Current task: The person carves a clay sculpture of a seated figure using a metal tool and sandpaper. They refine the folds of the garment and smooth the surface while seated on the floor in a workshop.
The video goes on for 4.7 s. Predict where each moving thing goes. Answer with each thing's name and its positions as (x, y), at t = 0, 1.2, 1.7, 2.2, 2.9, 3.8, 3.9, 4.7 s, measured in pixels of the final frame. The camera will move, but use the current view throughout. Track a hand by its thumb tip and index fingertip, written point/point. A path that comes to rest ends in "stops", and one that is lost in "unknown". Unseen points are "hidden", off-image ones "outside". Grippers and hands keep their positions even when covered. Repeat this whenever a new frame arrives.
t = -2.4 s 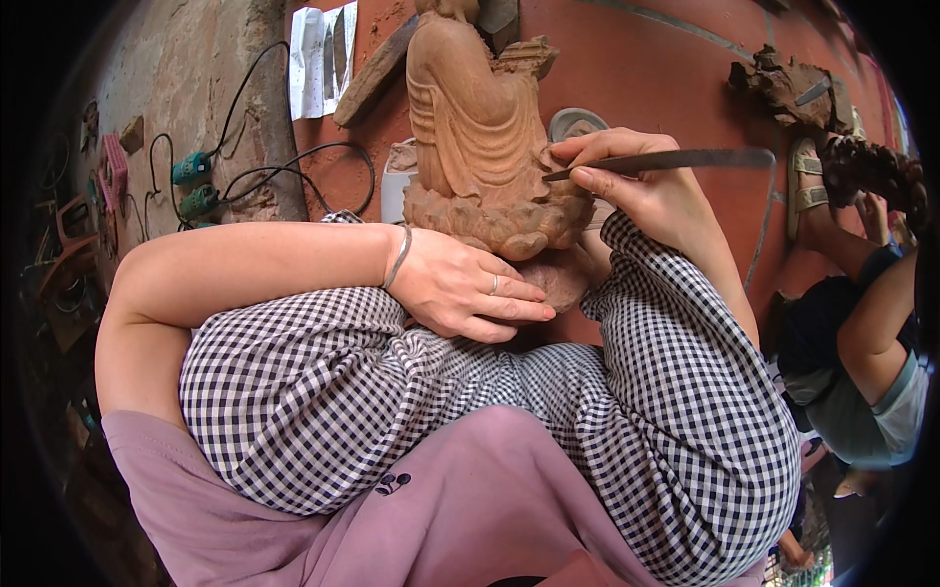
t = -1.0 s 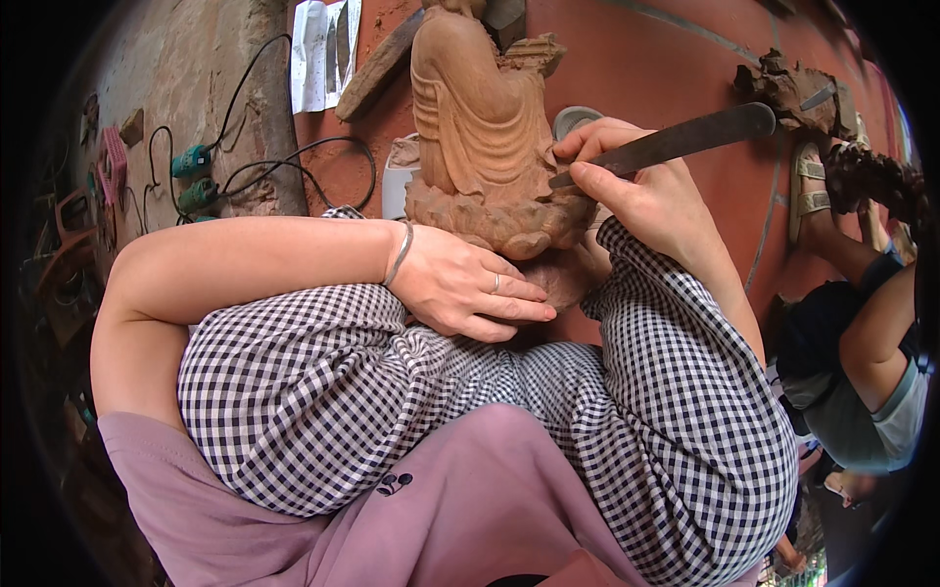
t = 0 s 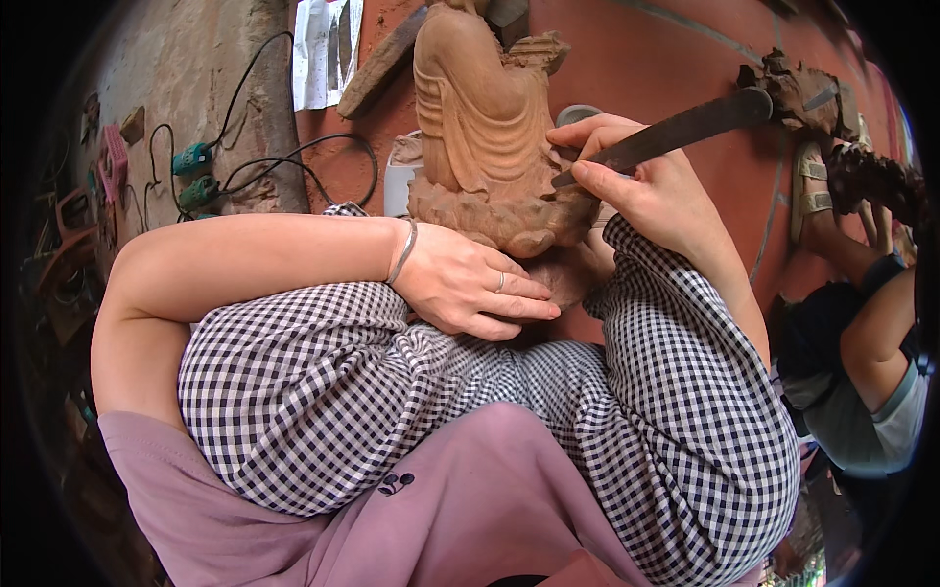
flat metal carving blade: (664, 136) (664, 173) (668, 148) (668, 160) (666, 158) (724, 179) (745, 108) (735, 59)
seated figure sculpture on lotus base: (489, 139) (489, 139) (488, 140) (487, 140) (488, 133) (513, 136) stops
left hand: (488, 323)/(510, 319) (488, 322)/(509, 320) (488, 322)/(508, 319) (485, 321)/(507, 320) (484, 322)/(512, 322) (463, 220)/(457, 210) (448, 212)/(436, 183) (442, 146)/(434, 130)
right hand: (579, 169)/(578, 164) (581, 181)/(572, 163) (572, 171)/(568, 160) (578, 172)/(572, 158) (588, 161)/(584, 154) (697, 187)/(708, 176) (740, 190)/(758, 185) (761, 138)/(775, 132)

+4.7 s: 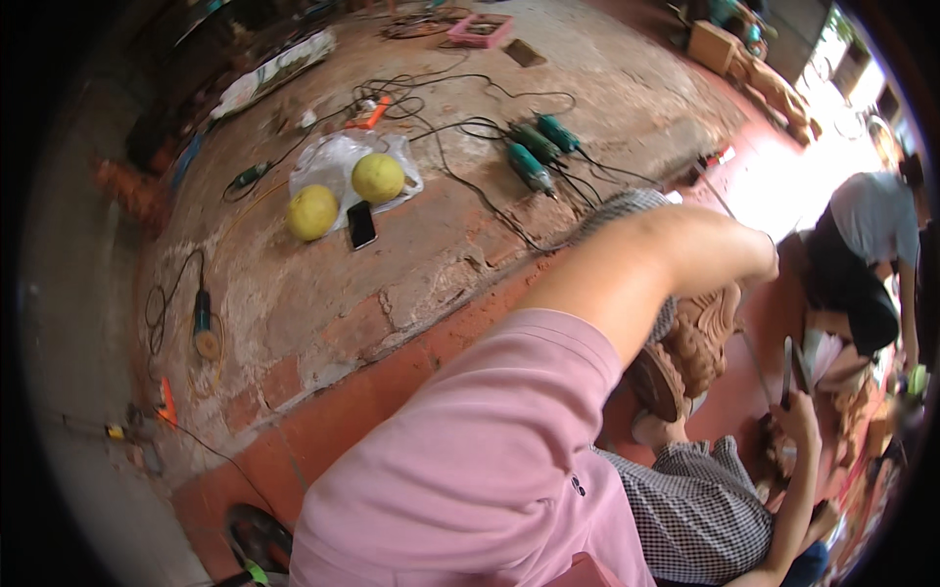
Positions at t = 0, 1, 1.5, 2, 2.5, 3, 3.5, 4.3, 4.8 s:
flat metal carving blade: (787, 370) (789, 360) (790, 349) (779, 375) (778, 338) (696, 224) (658, 241) (683, 259) (676, 256)
reddish-brown sandpaper sheet: hidden hidden hidden hidden hidden hidden (327, 126) (314, 147) (304, 153)
left hand: (713, 305)/(710, 299) (715, 223)/(724, 229) (702, 169)/(706, 187) (710, 200)/(706, 189) (702, 154)/(699, 148) (496, 122)/(489, 119) (364, 129)/(352, 132) (321, 178)/(310, 161) (313, 169)/(300, 161)
right hand: (777, 407)/(783, 409) (785, 400)/(789, 401) (780, 394)/(784, 392) (769, 395)/(765, 398) (769, 371)/(774, 364) (692, 246)/(689, 232) (659, 238)/(662, 240) (678, 265)/(682, 257) (667, 265)/(669, 255)

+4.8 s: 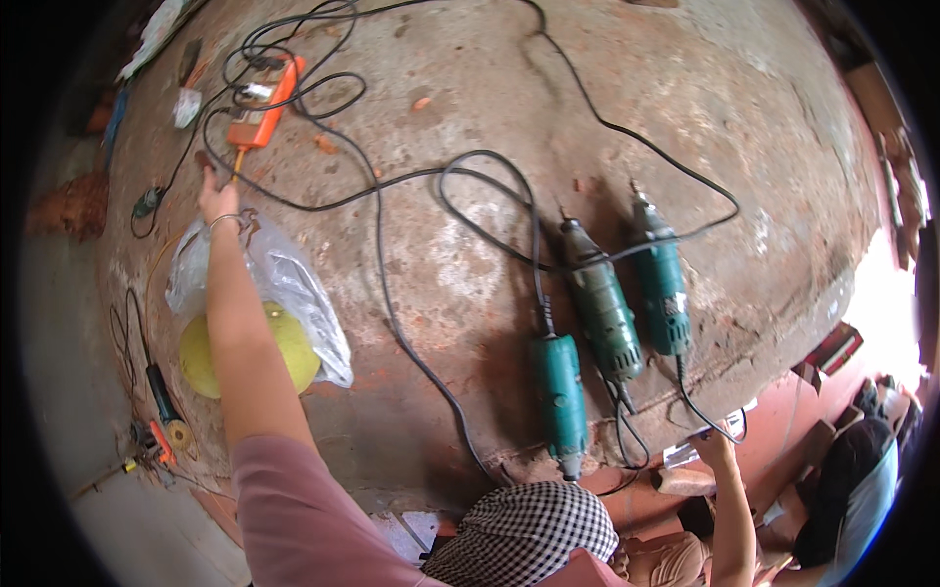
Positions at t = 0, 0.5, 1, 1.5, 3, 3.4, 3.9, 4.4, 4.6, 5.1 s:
flat metal carving blade: (708, 433) (687, 421) (711, 436) (711, 436) hidden hidden hidden hidden hidden hidden
reddish-brown sandpaper sheet: (204, 163) (188, 100) (797, 580) outside outside outside outside outside stops
left hand: (225, 181)/(206, 167) (164, 112)/(156, 127) (802, 528)/(815, 524) outside outside outside outside outside outside outside
right hand: (692, 438)/(703, 424) (696, 425)/(700, 418) (709, 579)/(724, 563) outside outside outside outside outside outside outside

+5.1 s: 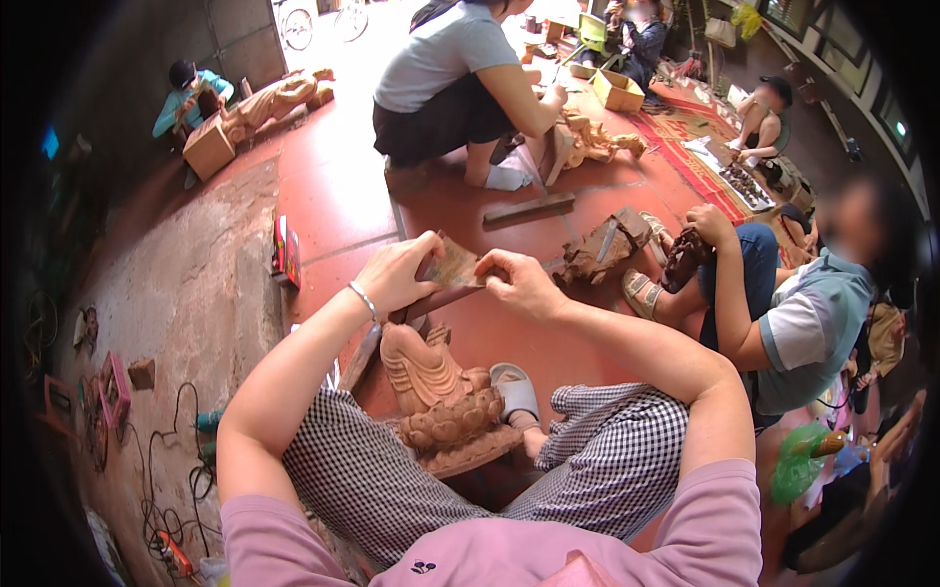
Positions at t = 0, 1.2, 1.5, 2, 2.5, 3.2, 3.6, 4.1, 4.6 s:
reddish-brown sandpaper sheet: (452, 271) (421, 291) (447, 233) (427, 262) (424, 299) (432, 281) (439, 296) (426, 285) (449, 318)
left hand: (430, 285)/(432, 254) (374, 263)/(401, 263) (348, 197)/(397, 202) (354, 242)/(379, 234) (390, 292)/(399, 282) (403, 250)/(410, 245) (400, 262)/(409, 253) (388, 276)/(388, 265) (412, 318)/(418, 307)
right hand: (488, 280)/(479, 274) (457, 291)/(462, 287) (469, 231)/(460, 237) (466, 217)/(441, 239) (464, 241)/(419, 255) (462, 290)/(450, 279) (480, 249)/(464, 244) (469, 294)/(458, 267) (491, 328)/(486, 325)

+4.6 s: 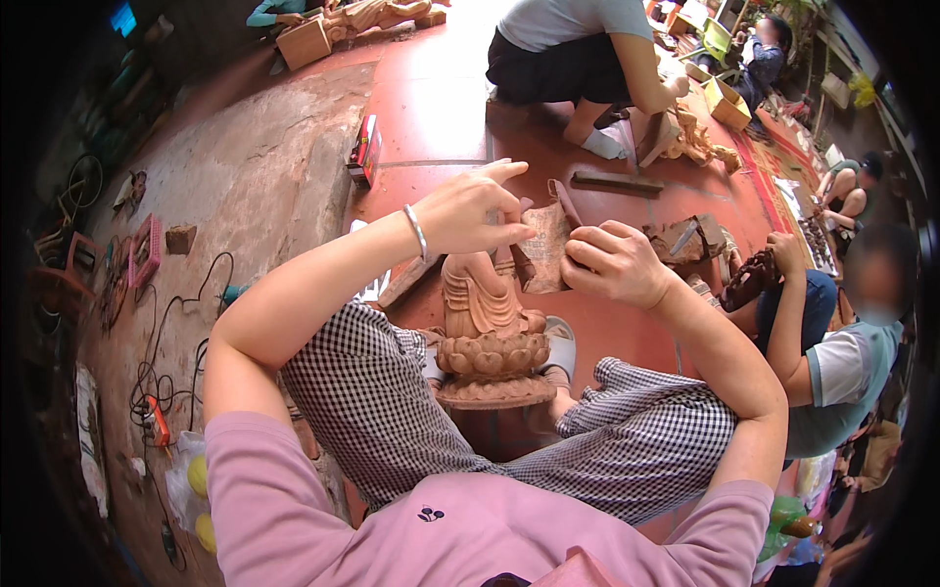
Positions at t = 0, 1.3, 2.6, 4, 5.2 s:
reddish-brown sandpaper sheet: (545, 245) (418, 185) (384, 336) (375, 290) (515, 322)
left hand: (506, 234)/(513, 226) (431, 186)/(428, 172) (385, 287)/(381, 283) (370, 280)/(356, 267) (457, 287)/(461, 245)
right hand: (579, 271)/(577, 265) (593, 222)/(593, 208) (580, 319)/(577, 323) (571, 322)/(567, 313) (504, 316)/(510, 307)

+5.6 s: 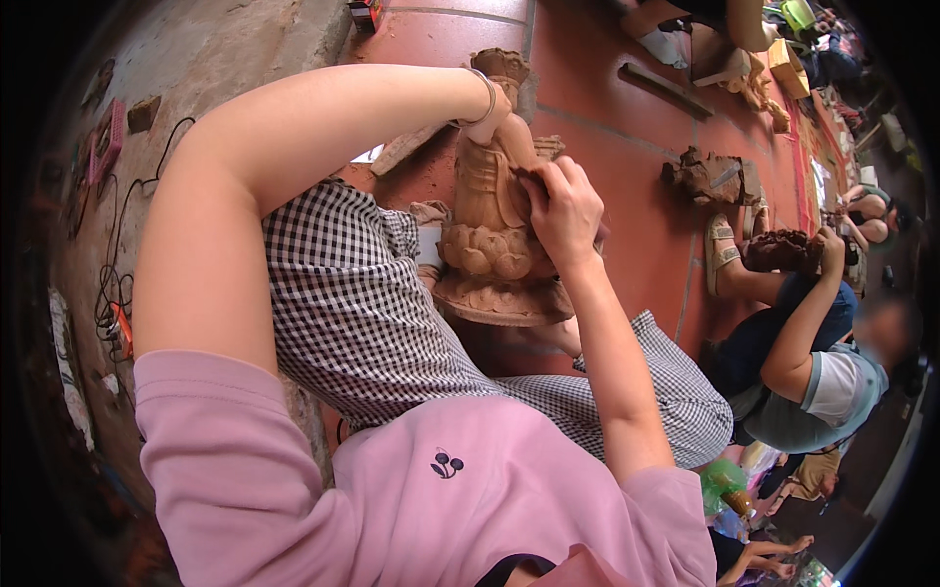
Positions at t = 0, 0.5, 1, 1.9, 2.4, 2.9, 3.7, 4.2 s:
reddish-brown sandpaper sheet: (532, 183) (534, 197) (562, 214) (518, 163) (498, 140) (521, 164) (528, 178) (514, 169)
left hand: (480, 149)/(471, 124) (468, 134)/(465, 118) (462, 125)/(460, 116) (463, 129)/(460, 118) (468, 126)/(465, 115) (468, 136)/(464, 115) (473, 132)/(470, 114) (478, 130)/(474, 110)
right hand: (530, 185)/(541, 180) (529, 196)/(536, 187) (558, 210)/(566, 208) (511, 164)/(526, 159) (494, 144)/(507, 138) (514, 165)/(525, 162) (522, 179)/(540, 180) (505, 179)/(518, 180)

